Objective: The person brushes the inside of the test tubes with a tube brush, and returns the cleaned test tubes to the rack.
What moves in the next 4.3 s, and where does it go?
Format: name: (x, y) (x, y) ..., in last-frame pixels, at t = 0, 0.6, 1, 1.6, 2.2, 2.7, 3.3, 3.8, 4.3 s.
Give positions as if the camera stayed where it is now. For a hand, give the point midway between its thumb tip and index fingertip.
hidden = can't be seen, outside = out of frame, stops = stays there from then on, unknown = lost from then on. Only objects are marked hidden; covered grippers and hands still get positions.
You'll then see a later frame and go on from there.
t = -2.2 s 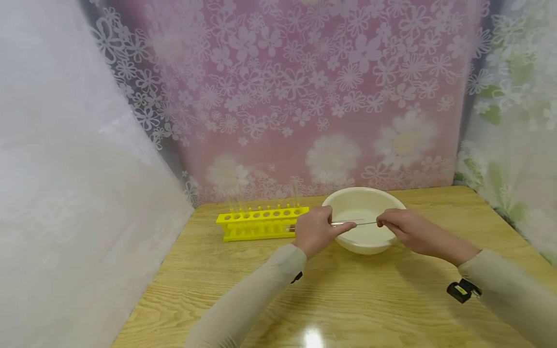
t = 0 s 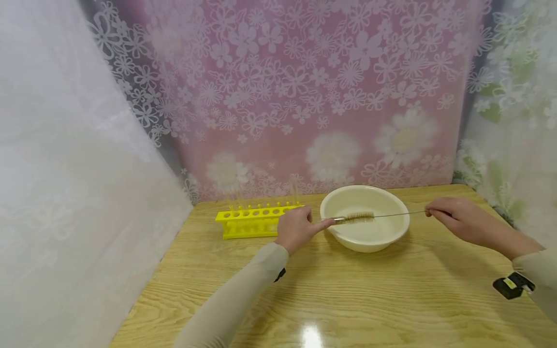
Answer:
wire tube brush with tan bristles: (381, 216) (364, 222) (340, 223) (329, 226) (333, 226) (337, 224) (354, 219) (381, 213) (411, 202)
clear glass test tube: (310, 223) (319, 226) (328, 223) (321, 227) (322, 226) (324, 224) (317, 221) (302, 220) (296, 222)
left hand: (327, 224) (338, 226) (346, 226) (342, 228) (342, 227) (347, 227) (337, 224) (319, 222) (312, 222)
right hand: (431, 212) (414, 216) (387, 219) (376, 227) (381, 228) (388, 226) (402, 220) (433, 206) (467, 196)

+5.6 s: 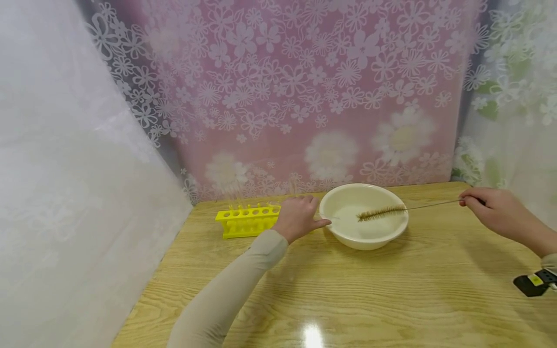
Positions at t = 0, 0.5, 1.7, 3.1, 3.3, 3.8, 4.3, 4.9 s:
wire tube brush with tan bristles: (409, 209) (408, 212) (402, 216) (401, 218) (400, 217) (395, 216) stops
clear glass test tube: (308, 215) (309, 214) (280, 185) (275, 186) (276, 189) (279, 200) stops
left hand: (327, 217) (328, 217) (295, 185) (289, 186) (290, 190) (292, 200) (292, 200) (274, 206)
right hand: (462, 198) (460, 199) (451, 201) (450, 202) (449, 202) (440, 200) (437, 203) (437, 206)

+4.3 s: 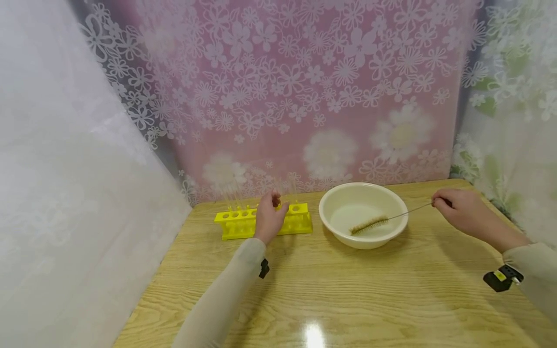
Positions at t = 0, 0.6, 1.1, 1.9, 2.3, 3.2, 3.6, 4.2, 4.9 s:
wire tube brush with tan bristles: (393, 217) (393, 218) (392, 217) (390, 217) (390, 218) (388, 210) (392, 206) (394, 205) (397, 207)
clear glass test tube: (239, 205) (239, 205) (239, 205) (239, 205) (238, 203) (237, 199) (236, 190) (235, 182) (273, 194)
left hand: (291, 200) (273, 207) (247, 202) (248, 202) (248, 202) (247, 197) (245, 189) (245, 181) (286, 193)
right hand: (436, 201) (436, 204) (435, 204) (433, 205) (433, 205) (434, 196) (438, 193) (441, 192) (445, 193)

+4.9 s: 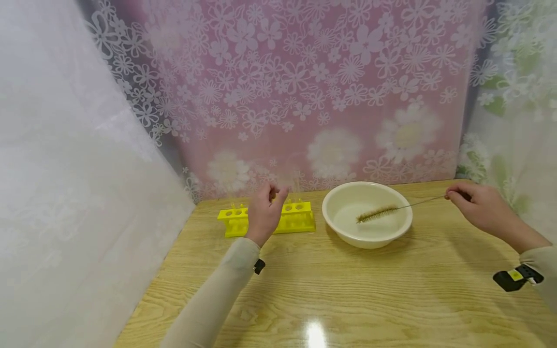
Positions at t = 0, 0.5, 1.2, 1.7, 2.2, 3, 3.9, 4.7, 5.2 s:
wire tube brush with tan bristles: (402, 207) (404, 204) (401, 199) (397, 199) (398, 202) (370, 211) (333, 217) stops
clear glass test tube: (277, 192) (300, 209) (310, 215) (312, 214) (314, 215) (322, 218) (329, 218) stops
left hand: (290, 191) (319, 212) (327, 218) (330, 218) (332, 219) (339, 220) (348, 221) stops
right hand: (451, 194) (454, 191) (457, 189) (452, 191) (451, 193) (420, 198) (377, 213) (387, 221) (386, 221)

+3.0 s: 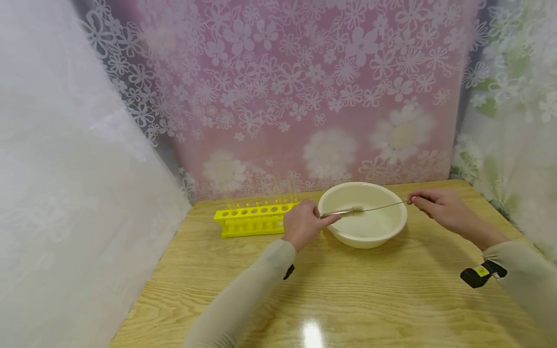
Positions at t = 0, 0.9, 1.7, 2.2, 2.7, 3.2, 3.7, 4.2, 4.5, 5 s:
wire tube brush with tan bristles: (366, 211) (329, 217) stops
right hand: (415, 198) (373, 213) (382, 220) (381, 221) (383, 216) (376, 217) (380, 218) (380, 215) (374, 213) (379, 214)

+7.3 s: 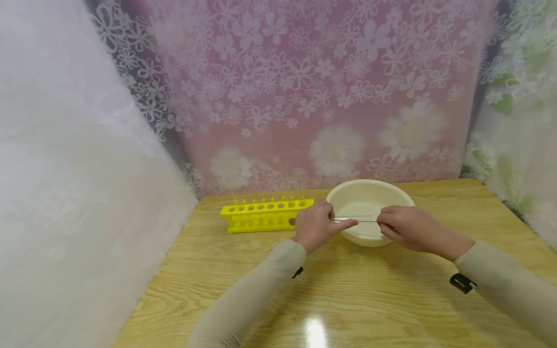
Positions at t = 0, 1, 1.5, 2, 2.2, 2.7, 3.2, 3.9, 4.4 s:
wire tube brush with tan bristles: (336, 220) (342, 220) (365, 215) (385, 212) (386, 211) (372, 215) (347, 219) (334, 219) (340, 221)
clear glass test tube: (331, 219) (325, 220) (315, 217) (310, 219) (311, 218) (319, 219) (326, 220) stops
left hand: (348, 224) (342, 224) (329, 221) (327, 222) (329, 222) (335, 223) (345, 223) stops
right hand: (385, 228) (391, 227) (415, 217) (440, 212) (440, 209) (426, 210) (395, 217) (382, 219) (390, 221)

